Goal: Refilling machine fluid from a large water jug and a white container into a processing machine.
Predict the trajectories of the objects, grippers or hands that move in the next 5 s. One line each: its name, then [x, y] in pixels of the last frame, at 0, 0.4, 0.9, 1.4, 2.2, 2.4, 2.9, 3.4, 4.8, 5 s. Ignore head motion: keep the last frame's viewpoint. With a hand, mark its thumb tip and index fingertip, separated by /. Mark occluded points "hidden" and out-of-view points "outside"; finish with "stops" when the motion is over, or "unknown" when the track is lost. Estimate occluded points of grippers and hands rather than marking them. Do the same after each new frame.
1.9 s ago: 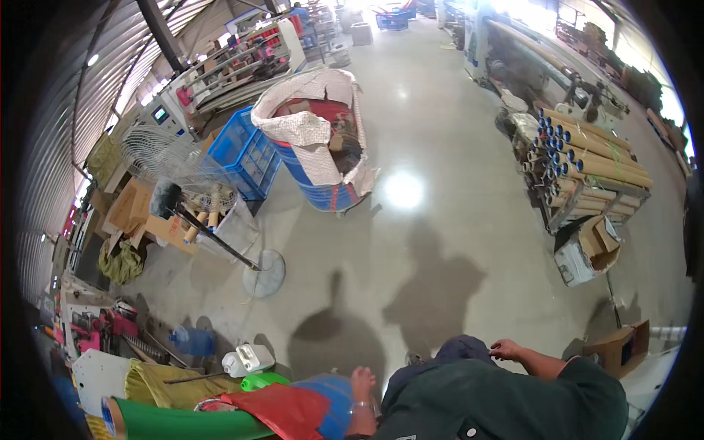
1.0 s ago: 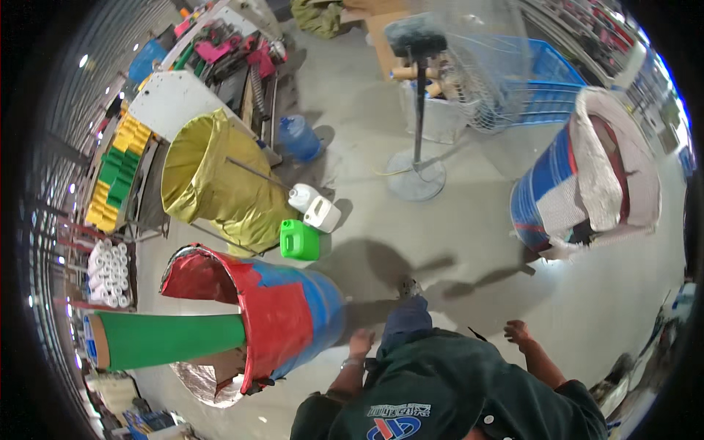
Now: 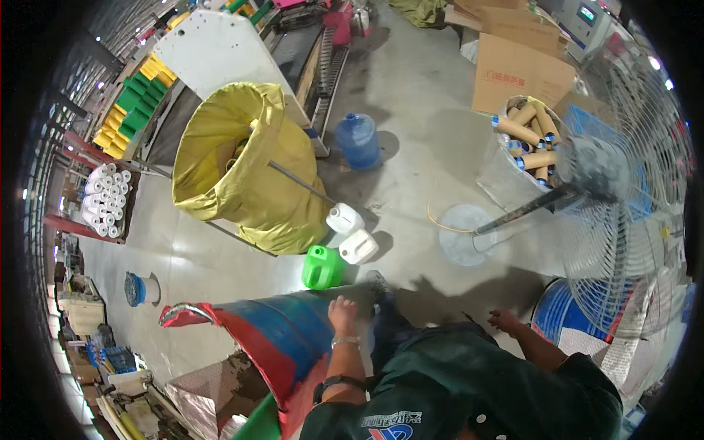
white plastic jerrycan: [359, 246] [359, 246] [359, 246] [354, 242] [338, 102] [351, 87] [375, 40] [384, 13] outside [373, 2]
left hand: [338, 295]/[339, 297] [334, 256]/[336, 260] [357, 243]/[365, 245] [352, 243]/[357, 249] [336, 111]/[330, 100] [338, 64]/[334, 56] [361, 12]/[359, 7] outside outside outside
right hand: [487, 323]/[488, 317] [481, 304]/[482, 300] [478, 285]/[480, 283] [459, 275]/[462, 273] [384, 131]/[385, 139] [385, 88]/[381, 99] [408, 50]/[397, 56] [406, 20]/[401, 29] outside/[384, 0] outside/[386, 4]

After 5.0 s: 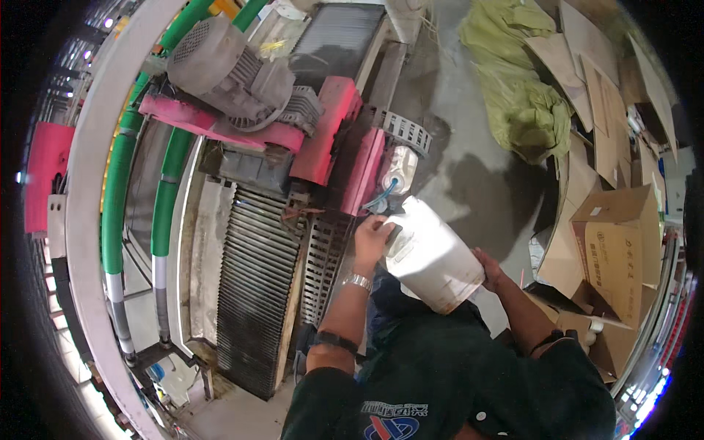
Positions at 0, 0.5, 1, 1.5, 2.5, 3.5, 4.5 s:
white plastic jerrycan: [432, 256] [460, 230] [441, 230] [424, 246] [426, 245] [423, 247] hidden
left hand: [392, 226]/[390, 223] [430, 241]/[418, 227] [430, 272]/[415, 259] [381, 258]/[372, 245] [392, 205]/[388, 203] [392, 203]/[387, 204] unknown
right hand: [476, 248]/[461, 254] [477, 201]/[468, 205] [464, 175]/[452, 178] [459, 223]/[445, 222] [465, 242]/[453, 251] [464, 245]/[452, 256] unknown

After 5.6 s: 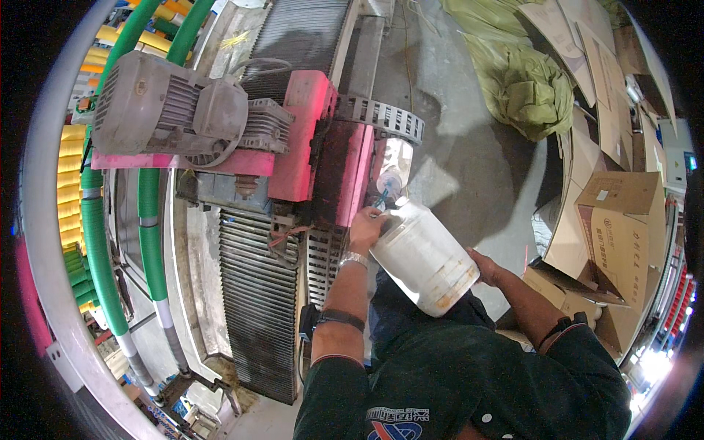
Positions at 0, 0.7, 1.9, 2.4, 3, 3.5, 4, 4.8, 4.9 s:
white plastic jerrycan: [424, 257] [422, 256] [421, 256] [421, 255] [422, 254] [425, 250] [425, 244] [421, 233] [402, 242]
left hand: [386, 217]/[380, 215] [384, 216]/[377, 214] [382, 213]/[376, 211] [383, 211]/[377, 210] [381, 210]/[377, 209] [380, 210]/[378, 209] [378, 209]/[382, 209] [404, 242]/[397, 228] [405, 263]/[393, 249]
right hand: [469, 248]/[457, 258] [467, 248]/[455, 259] [470, 247]/[456, 261] [473, 246]/[458, 264] [481, 242]/[466, 263] [490, 236]/[472, 256] [504, 229]/[476, 235] [482, 208]/[478, 198] [455, 192]/[451, 176]

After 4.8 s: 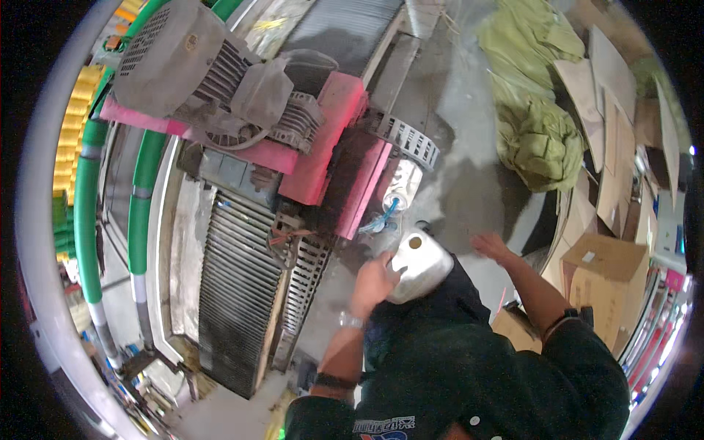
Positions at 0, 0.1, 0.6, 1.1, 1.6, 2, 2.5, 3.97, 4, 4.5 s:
white plastic jerrycan: [417, 265] [397, 269] [389, 390] [436, 385] [445, 370] [440, 372] [408, 403] outside outside [309, 429]
left hand: [400, 270]/[395, 255] [397, 290]/[387, 274] [407, 389]/[401, 395] [447, 393]/[448, 398] [456, 385]/[454, 387] [446, 371]/[452, 374] [416, 403]/[419, 404] outside outside [315, 430]/[314, 429]
right hand: [473, 249]/[471, 239] [452, 229]/[450, 212] [403, 188]/[399, 185] [411, 189]/[403, 184] [416, 174]/[401, 170] [469, 223]/[468, 218] [376, 319]/[370, 316] [333, 409]/[332, 408] [332, 409]/[331, 407] [341, 418]/[337, 414]

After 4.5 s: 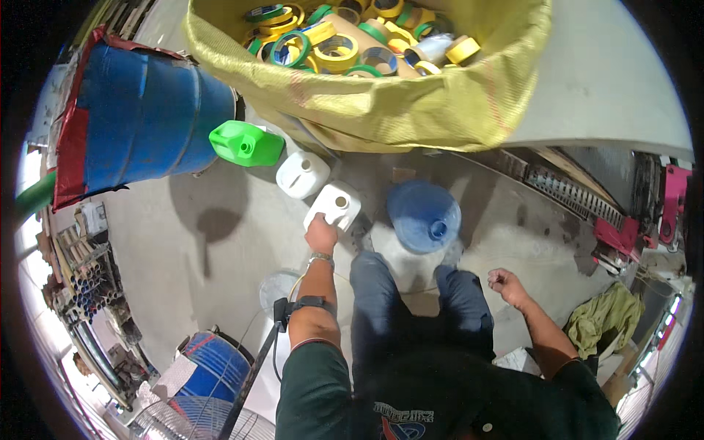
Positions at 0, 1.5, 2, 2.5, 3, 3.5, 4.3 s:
large blue water jug: [425, 217] [416, 215] [374, 213] [383, 212] [447, 258] [543, 302] [626, 320]
left hand: [332, 223]/[324, 216] [424, 232]/[421, 215] [382, 226]/[376, 207] [388, 210]/[377, 198] [524, 297]/[521, 267] [617, 373]/[630, 349] [642, 337]/[646, 331]
right hand: [490, 286]/[489, 276] [455, 224]/[455, 221] [420, 202]/[419, 204] [432, 202]/[428, 206] [488, 259]/[476, 251] [538, 316]/[535, 306] unknown

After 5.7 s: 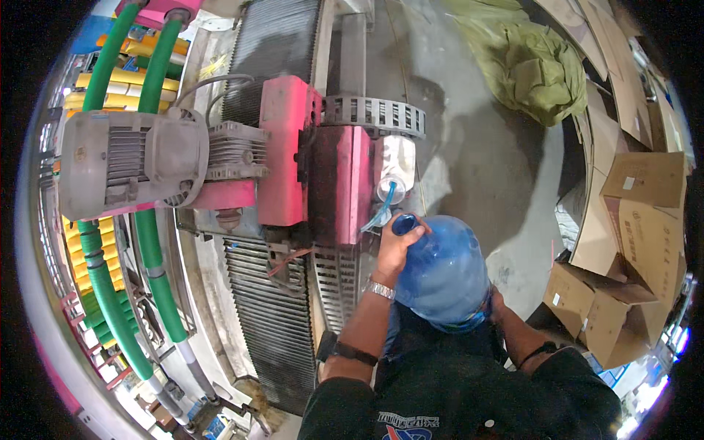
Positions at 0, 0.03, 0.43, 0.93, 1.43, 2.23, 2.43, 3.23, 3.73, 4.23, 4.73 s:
left hand: [419, 232]/[413, 221] [419, 229]/[414, 219] [413, 221]/[410, 216] [409, 215]/[409, 213] [410, 216]/[411, 216] [409, 218]/[411, 219] [408, 217]/[409, 217] stops
right hand: [487, 283]/[474, 286] [488, 283]/[475, 287] [488, 287]/[475, 294] [491, 291]/[479, 296] [492, 293]/[478, 297] stops

